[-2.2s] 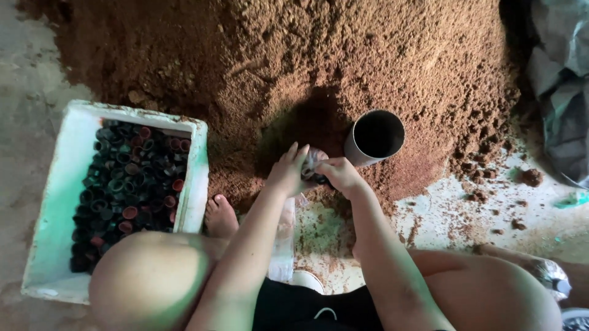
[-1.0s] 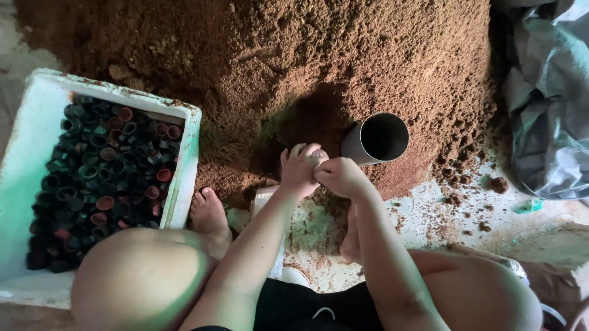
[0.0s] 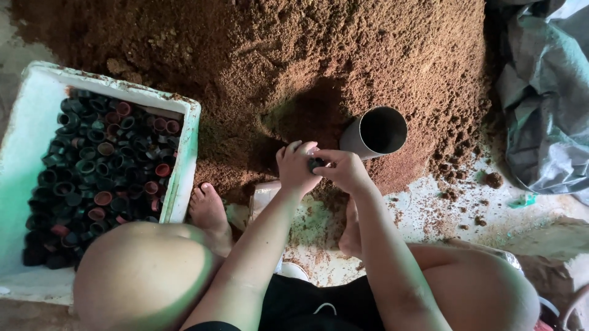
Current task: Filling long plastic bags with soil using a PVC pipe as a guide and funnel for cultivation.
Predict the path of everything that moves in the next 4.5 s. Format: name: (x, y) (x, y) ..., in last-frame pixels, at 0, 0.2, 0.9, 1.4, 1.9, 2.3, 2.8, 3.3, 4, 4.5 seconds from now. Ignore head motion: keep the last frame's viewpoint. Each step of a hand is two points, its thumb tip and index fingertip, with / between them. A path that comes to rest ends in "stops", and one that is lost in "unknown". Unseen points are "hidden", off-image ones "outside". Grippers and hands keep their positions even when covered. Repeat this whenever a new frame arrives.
black plastic collar ring: (316, 165) (314, 165) (317, 166) (307, 169) stops
left hand: (318, 168)/(317, 154) (317, 166)/(317, 155) (316, 174)/(316, 152) (316, 175)/(310, 149) (309, 175)/(305, 161) (311, 174)/(309, 157) (315, 171)/(310, 160) (317, 166)/(314, 159) stops
right hand: (314, 174)/(314, 156) (312, 175)/(311, 158) (307, 175)/(315, 158) (311, 169)/(320, 167) (310, 170)/(318, 175) (314, 172)/(321, 173) (313, 158)/(331, 168) (318, 161)/(322, 170) (314, 177)/(323, 172) (319, 162)/(319, 158)

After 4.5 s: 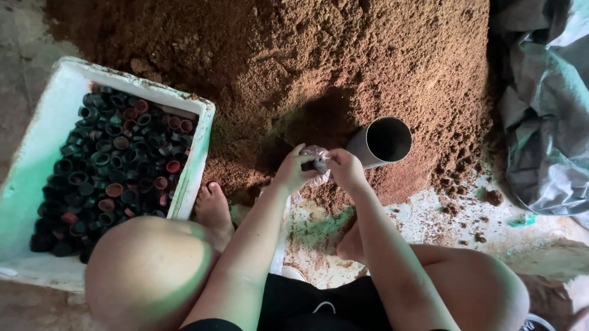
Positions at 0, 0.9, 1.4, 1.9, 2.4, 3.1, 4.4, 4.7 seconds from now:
right hand: (324, 163)/(324, 159) (318, 167)/(321, 160) (319, 167)/(319, 164) (321, 167)/(326, 164) (325, 164)/(328, 170) (313, 179)/(329, 174) (324, 167)/(323, 176) (326, 162)/(324, 169)

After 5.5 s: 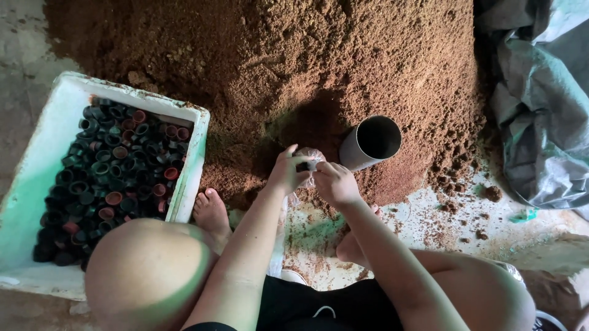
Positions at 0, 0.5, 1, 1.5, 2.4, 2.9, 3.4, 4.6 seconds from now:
black plastic collar ring: (304, 166) (301, 166) (309, 166) (312, 165) (313, 167) (317, 172) (313, 167) (306, 171)
left hand: (311, 177)/(312, 160) (310, 179)/(310, 161) (306, 173)/(312, 160) (305, 164)/(308, 158) (302, 163)/(300, 143) (317, 169)/(320, 154) (321, 172)/(315, 161) (308, 181)/(314, 155)
right hand: (313, 174)/(314, 179) (314, 170)/(311, 168) (309, 175)/(312, 163) (311, 174)/(313, 163) (310, 177)/(310, 160) (311, 178)/(315, 172) (329, 180)/(331, 155) (306, 180)/(309, 164)

